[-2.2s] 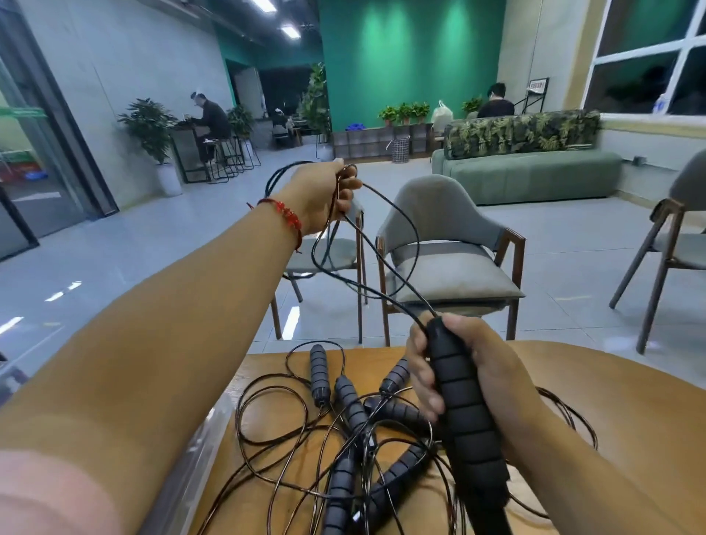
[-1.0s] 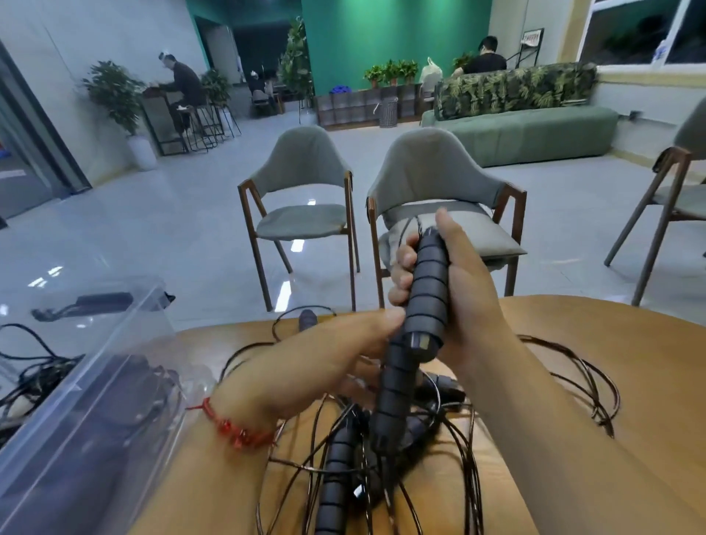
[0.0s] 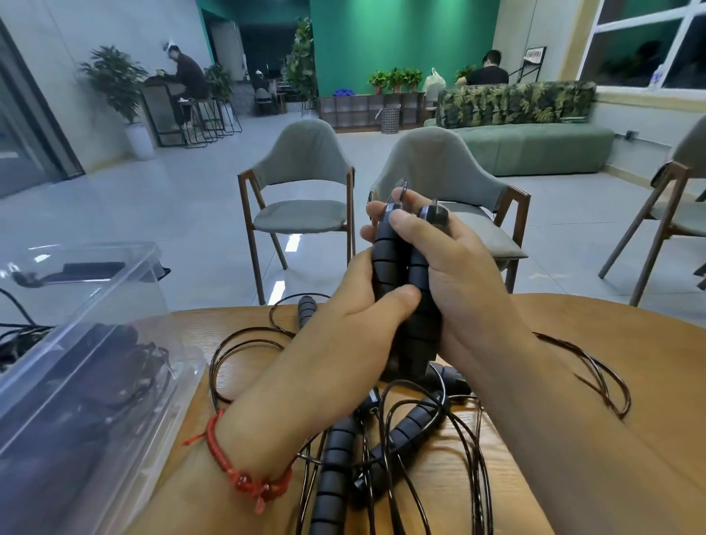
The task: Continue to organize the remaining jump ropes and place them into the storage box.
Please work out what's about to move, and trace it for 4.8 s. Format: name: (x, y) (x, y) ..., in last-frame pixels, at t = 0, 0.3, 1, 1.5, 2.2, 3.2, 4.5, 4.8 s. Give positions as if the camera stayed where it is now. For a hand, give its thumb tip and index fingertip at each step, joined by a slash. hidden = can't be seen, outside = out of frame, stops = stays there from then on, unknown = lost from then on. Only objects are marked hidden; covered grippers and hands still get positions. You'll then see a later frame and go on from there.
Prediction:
black jump rope with foam handles: (408, 281) (402, 275) (383, 262) (354, 255) (309, 224) (250, 232) (260, 229) (342, 262)
left hand: (412, 284)/(419, 249) (435, 325)/(405, 223) (405, 296)/(369, 243) (367, 294)/(350, 251) (361, 277)/(362, 237) (250, 193)/(260, 202) (291, 210)/(263, 170) (374, 260)/(351, 202)
right hand: (397, 218)/(388, 205) (397, 211)/(400, 187) (390, 210)/(394, 183) (364, 210)/(362, 214) (410, 193)/(380, 230) (363, 290)/(377, 301) (358, 291)/(364, 309) (404, 251)/(426, 266)

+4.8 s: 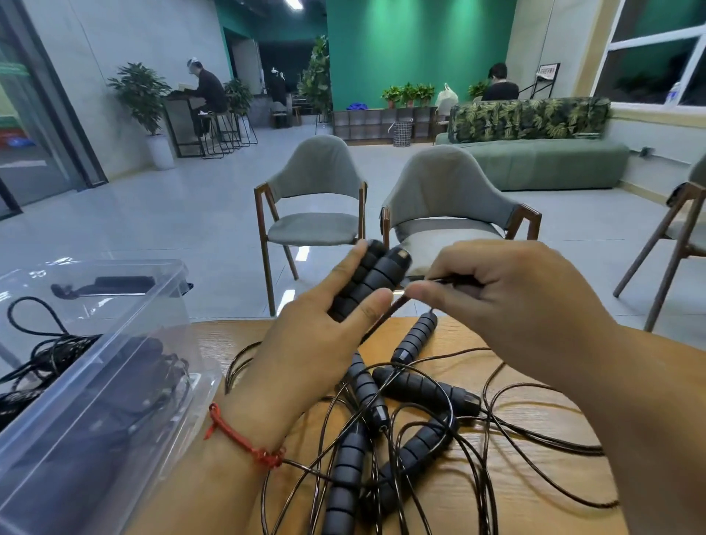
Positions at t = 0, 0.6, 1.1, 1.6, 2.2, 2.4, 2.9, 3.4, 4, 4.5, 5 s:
black jump rope with foam handles: (359, 289) (446, 397) (405, 335) (372, 282) (358, 274) (366, 272) (360, 262) (403, 274) (385, 260) (381, 269) (382, 269)
left hand: (389, 288)/(368, 232) (463, 442)/(442, 379) unknown
right hand: (417, 283)/(438, 295) (421, 341)/(437, 334) unknown

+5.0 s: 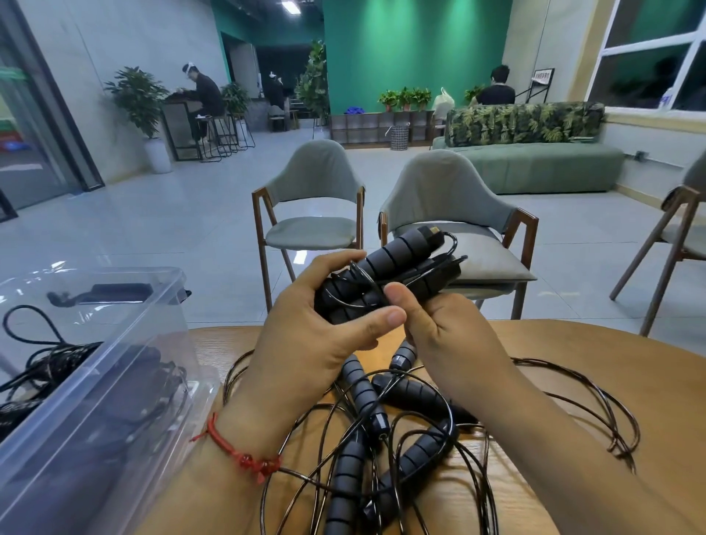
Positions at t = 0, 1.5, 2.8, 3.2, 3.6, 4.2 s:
black jump rope with foam handles: (381, 278) (410, 367) (420, 342) (427, 373) (435, 344) (349, 270)
left hand: (396, 317)/(368, 258) (396, 389)/(407, 325) (410, 337)/(404, 299) (402, 351)/(408, 312) (421, 341)/(409, 303) (355, 286)/(323, 252)
right hand: (397, 287)/(413, 346) (400, 320)/(411, 310) (408, 287)/(410, 299) (425, 309)/(439, 320) (419, 303)/(416, 310) (371, 311)/(375, 332)

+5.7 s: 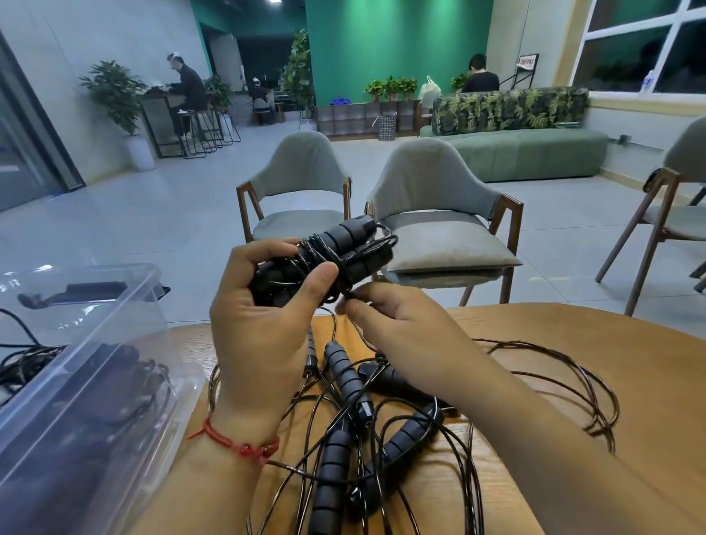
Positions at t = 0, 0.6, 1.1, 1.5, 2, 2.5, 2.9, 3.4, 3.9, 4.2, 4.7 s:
black jump rope with foam handles: (322, 259) (341, 304) (363, 323) (331, 263) (319, 284) (351, 330) (324, 267) (351, 266) (343, 294) (343, 263) (385, 274)
left hand: (325, 270)/(293, 253) (334, 306)/(322, 279) (328, 314)/(326, 284) (318, 264)/(291, 250) (323, 292)/(309, 270) (317, 315)/(315, 291) (290, 262)/(283, 256) (357, 298)/(329, 238) (323, 264)/(367, 276) (331, 262)/(344, 254) (379, 324)/(370, 243)
right hand: (347, 299)/(336, 310) (374, 283)/(383, 285) (378, 277)/(387, 296) (359, 285)/(352, 313) (368, 287)/(370, 308) (372, 281)/(376, 292) (363, 281)/(348, 287) (361, 272)/(358, 282) (350, 300)/(344, 287) (358, 282)/(348, 274) (349, 281)/(347, 288)

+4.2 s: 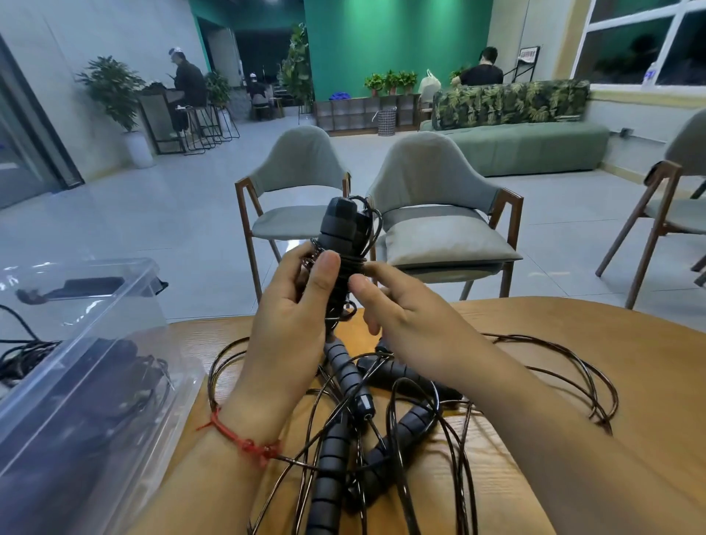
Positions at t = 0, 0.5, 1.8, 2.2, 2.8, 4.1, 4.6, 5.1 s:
black jump rope with foam handles: (340, 256) (382, 267) (230, 232) outside outside outside outside outside
left hand: (328, 255)/(341, 248) (376, 318)/(367, 236) (239, 292)/(194, 219) outside outside outside outside outside/(34, 422)
right hand: (355, 276)/(345, 267) (345, 274)/(344, 281) (235, 248)/(246, 210) outside outside outside outside (99, 396)/(95, 347)

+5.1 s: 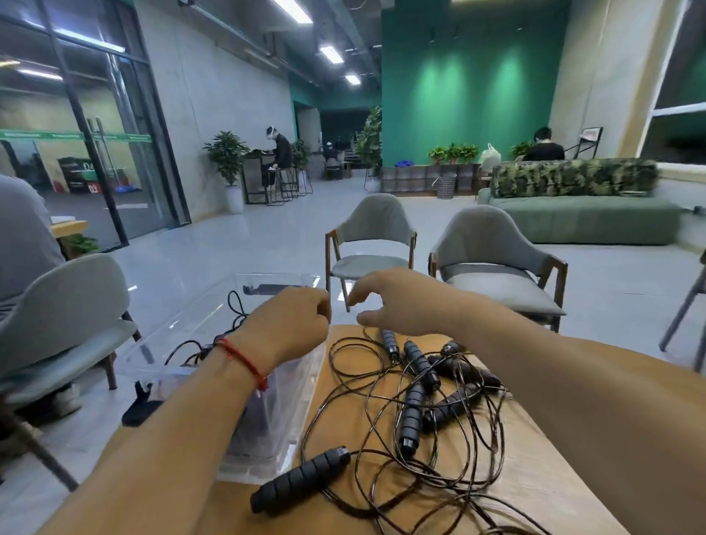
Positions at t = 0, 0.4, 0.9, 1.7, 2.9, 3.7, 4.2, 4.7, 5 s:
black jump rope with foam handles: (450, 368) (450, 368) (490, 360) (528, 337) (521, 335) (474, 335) (467, 332) (455, 351) (460, 340)
left hand: (316, 317)/(329, 323) (408, 342)/(414, 351) (479, 323)/(476, 337) (521, 208)/(529, 229) (522, 250)/(525, 256) (431, 176)/(449, 193) (360, 105)/(382, 121) (412, 113)/(426, 127) (445, 224)/(470, 236)
right hand: (357, 314)/(347, 300) (464, 316)/(449, 312) (483, 320)/(465, 314) (490, 139)/(480, 181) (532, 86)/(528, 119) (462, 239)/(453, 242) (558, 334)/(558, 338) (416, 274)/(413, 304) (448, 193)/(442, 228)

